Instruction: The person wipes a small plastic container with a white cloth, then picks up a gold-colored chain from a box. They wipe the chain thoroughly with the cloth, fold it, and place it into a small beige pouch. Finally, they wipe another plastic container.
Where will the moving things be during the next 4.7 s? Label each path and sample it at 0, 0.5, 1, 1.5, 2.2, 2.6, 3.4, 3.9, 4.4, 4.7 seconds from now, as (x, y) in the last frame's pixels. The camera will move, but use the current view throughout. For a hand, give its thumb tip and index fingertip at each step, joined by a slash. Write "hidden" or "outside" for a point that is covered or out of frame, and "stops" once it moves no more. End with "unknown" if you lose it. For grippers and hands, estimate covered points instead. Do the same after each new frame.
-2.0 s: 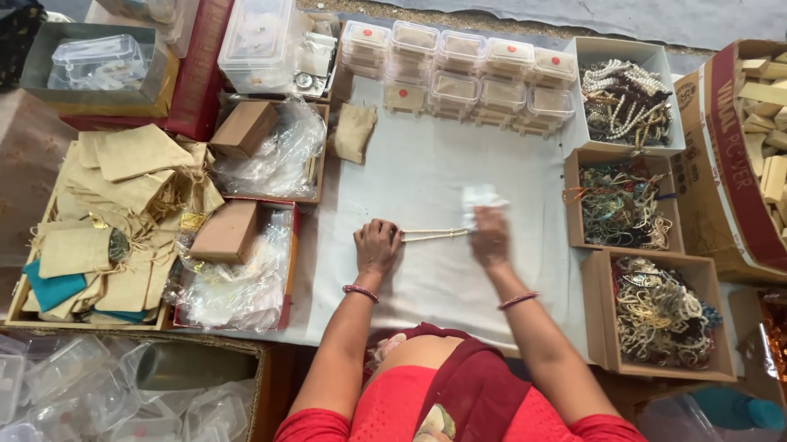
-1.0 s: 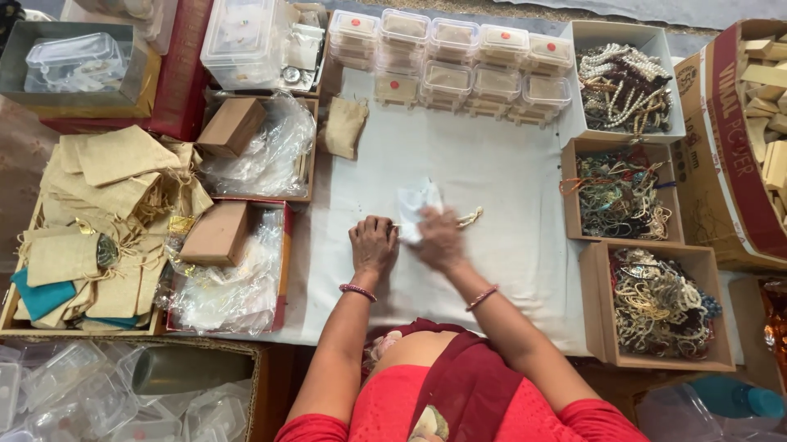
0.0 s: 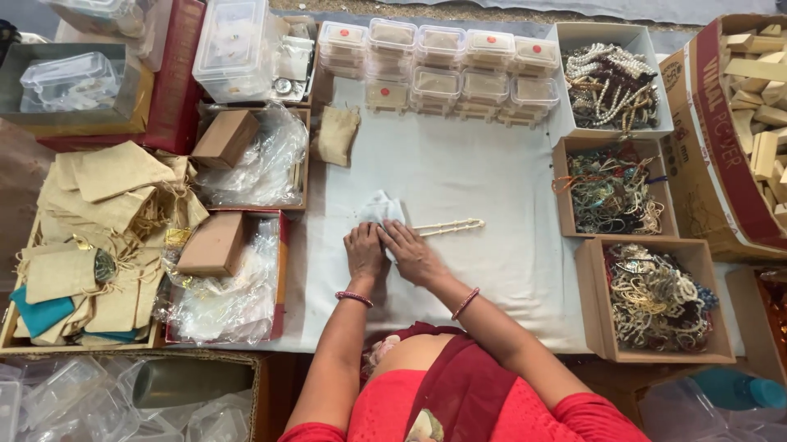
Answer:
white wiping cloth: (384, 214) (462, 211) (399, 211) (487, 209) (432, 211) (483, 207) (506, 218) (430, 211) (501, 210) (442, 201)
left hand: (382, 236)/(380, 228) (391, 234)/(384, 232) (387, 237)/(381, 230) (390, 233)/(383, 231) (390, 236)/(383, 233) (392, 238)/(385, 231) (404, 243)/(394, 233) (414, 252)/(405, 225) (413, 249)/(399, 223) (420, 262)/(417, 227)
right hand: (403, 250)/(383, 226) (486, 238)/(468, 221) (393, 260)/(393, 234) (502, 237)/(490, 219) (444, 251)/(430, 231) (482, 243)/(479, 220) (509, 248)/(500, 233) (441, 255)/(421, 234) (507, 242)/(497, 231) (457, 230)/(441, 214)

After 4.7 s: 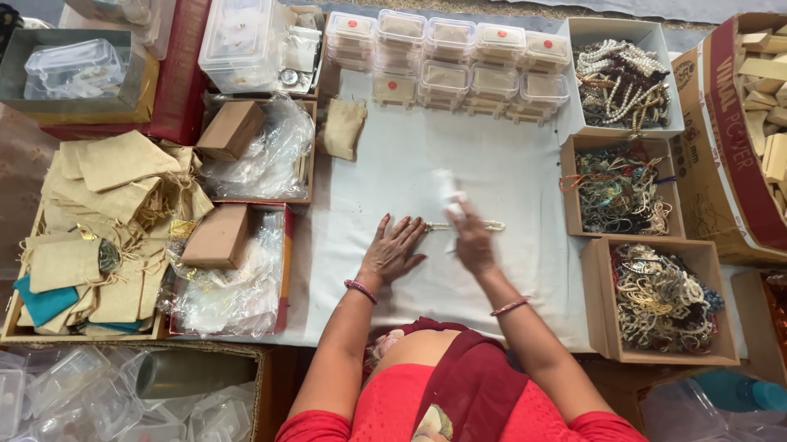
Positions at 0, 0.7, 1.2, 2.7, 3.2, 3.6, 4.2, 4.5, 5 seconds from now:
white wiping cloth: (450, 196) (516, 205) (456, 210) (443, 181) (467, 200) (423, 199) (505, 197) (443, 200) (472, 212)
cream bead necklace: (448, 226) (441, 223) (431, 224) (419, 215) (436, 230) (453, 219) (447, 224) (459, 221) (429, 224)
left hand: (426, 257)/(424, 222) (417, 240)/(398, 214) (420, 248)/(407, 217) (416, 249)/(407, 235) (401, 247)/(405, 236) (415, 254)/(412, 237) (406, 252)/(411, 237) (417, 256)/(421, 235) (412, 242)/(395, 217)
right hand: (464, 226)/(449, 209) (518, 232)/(508, 214) (461, 245)/(443, 228) (448, 220)/(442, 195) (481, 231)/(468, 214) (430, 237)/(416, 215) (512, 229)/(506, 209) (444, 236)/(428, 220) (486, 243)/(473, 234)

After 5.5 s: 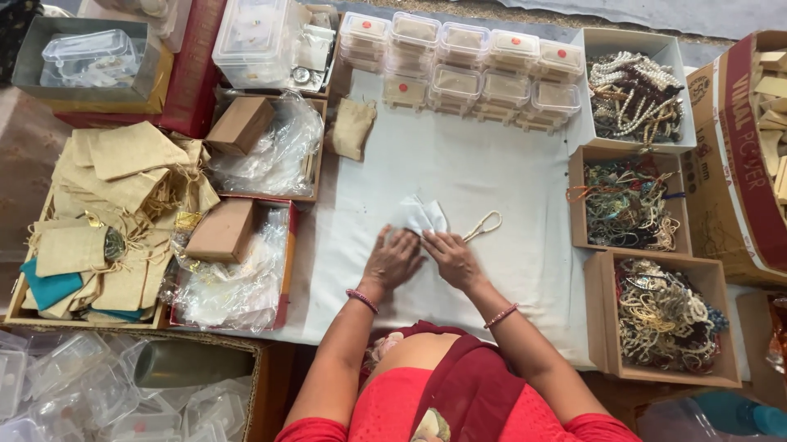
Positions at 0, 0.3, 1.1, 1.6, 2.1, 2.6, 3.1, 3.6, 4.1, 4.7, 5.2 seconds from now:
white wiping cloth: (423, 217) (485, 208) (478, 223) (466, 211) (507, 224) (457, 214) (535, 217) (439, 224) (478, 202) (530, 212) (478, 223)
cream bead necklace: (470, 233) (486, 230) (469, 240) (466, 231) (460, 227) (467, 227) (465, 233) (461, 236) (451, 239) stops
left hand: (426, 262)/(421, 241) (419, 246)/(409, 225) (445, 249)/(441, 239) (425, 244)/(427, 222) (425, 245)/(428, 229) (422, 241)/(422, 228) (422, 248)/(421, 231) (405, 254)/(410, 240) stops
right hand: (441, 250)/(425, 238) (493, 244)/(478, 228) (496, 253)/(481, 235) (471, 247)/(462, 221) (516, 257)/(506, 235) (462, 239)/(451, 220) (536, 237)/(530, 220) (452, 249)/(440, 232) (470, 244)/(461, 222) (517, 236)/(515, 222) (488, 250)/(481, 241)

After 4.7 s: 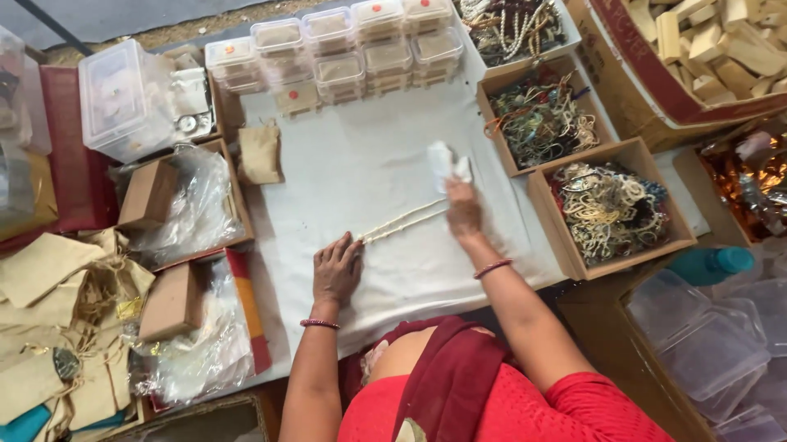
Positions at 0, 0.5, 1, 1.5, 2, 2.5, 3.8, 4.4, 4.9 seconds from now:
white wiping cloth: (448, 167) (405, 198) (367, 224) (456, 173) (484, 187) (484, 187) (484, 187) (473, 154) (381, 194)
cream bead necklace: (402, 221) (395, 224) (418, 222) (409, 219) (383, 230) (367, 230) (400, 217) (384, 210) (375, 225)
left hand: (356, 258)/(357, 240) (359, 256)/(359, 239) (372, 243)/(365, 241) (378, 248)/(366, 243) (355, 239)/(355, 231) (407, 244)/(407, 226) (376, 192)/(373, 196) (340, 229)/(337, 228) (337, 230)/(339, 233)
right hand: (453, 192)/(446, 180) (433, 218)/(424, 212) (403, 242)/(385, 231) (483, 194)/(458, 186) (415, 233)/(410, 229) (415, 244)/(413, 238) (420, 229)/(416, 217) (475, 182)/(464, 169) (392, 213)/(375, 208)

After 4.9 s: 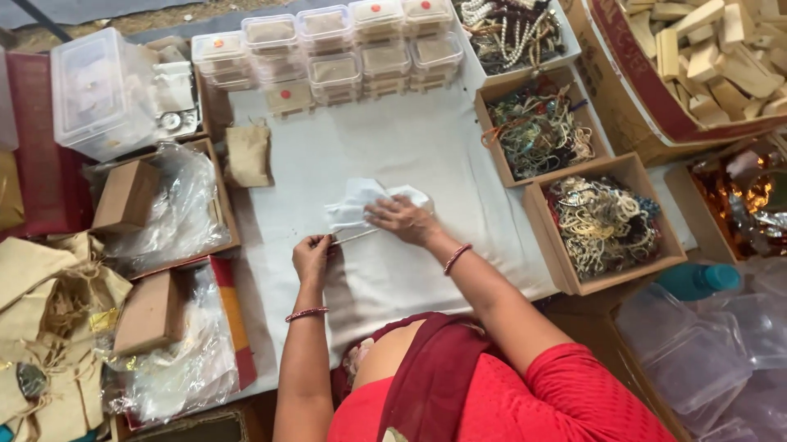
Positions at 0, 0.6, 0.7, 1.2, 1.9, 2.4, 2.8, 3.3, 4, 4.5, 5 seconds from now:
white wiping cloth: (375, 203) (344, 212) (346, 223) (416, 181) (387, 209) (332, 216) (399, 193) (330, 232) (459, 194) stops
cream bead necklace: (366, 231) (372, 225) (395, 217) (379, 220) (359, 229) (384, 218) (368, 225) (376, 220) (373, 209) (354, 223) (362, 219)
left hand: (328, 235)/(329, 238) (333, 235)/(329, 241) (331, 240)/(325, 241) (332, 236)/(329, 242) (325, 236)/(325, 242) (328, 239)/(324, 246) (326, 237)/(325, 245) (322, 237)/(318, 240) (336, 216)/(337, 219) (349, 209)/(356, 220) (353, 201)/(365, 222)
right hand: (384, 220)/(368, 215) (375, 215)/(354, 209) (363, 245)/(345, 237) (443, 200)/(427, 186) (415, 223)/(388, 214) (368, 233)/(339, 229) (405, 218)/(402, 198) (360, 255)/(336, 247) (415, 194)/(411, 169) (357, 202)/(361, 195) (368, 212)/(368, 206)

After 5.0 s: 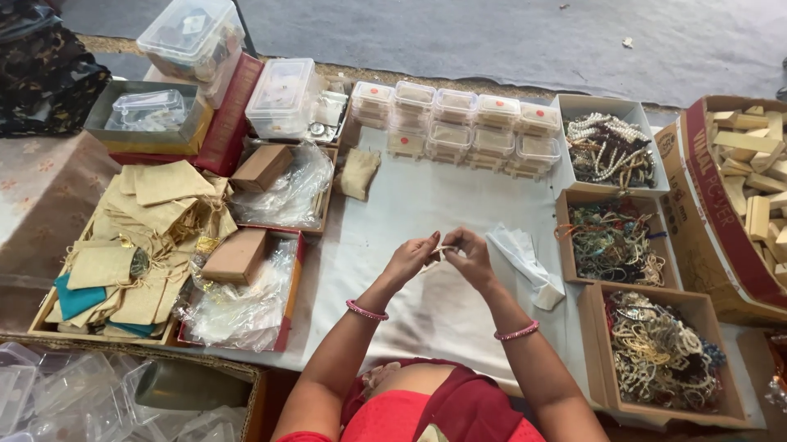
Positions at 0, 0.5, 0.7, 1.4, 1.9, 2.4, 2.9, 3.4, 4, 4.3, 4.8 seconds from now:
cream bead necklace: (437, 254) (438, 261) (441, 256) (435, 250) (436, 244) (438, 252) (430, 250) (430, 278) (464, 277) (478, 282) (474, 287)
left hand: (436, 236)/(436, 259) (437, 256)/(433, 247) (442, 251)/(441, 259) (433, 255)/(435, 255) (433, 238)/(436, 245) (432, 239)/(439, 246) (429, 253)/(435, 255) (420, 289)/(417, 285) (274, 284)/(276, 284) (260, 290)/(254, 277) (261, 284)/(254, 281)
right hand: (445, 250)/(447, 244) (442, 250)/(447, 241) (451, 241)/(455, 238) (443, 248)/(442, 243) (452, 239)/(449, 241) (471, 243)/(457, 238) (446, 254)/(444, 248) (433, 265)/(418, 267) (476, 262)/(461, 259) (485, 266)/(473, 265) (482, 270)/(469, 269)

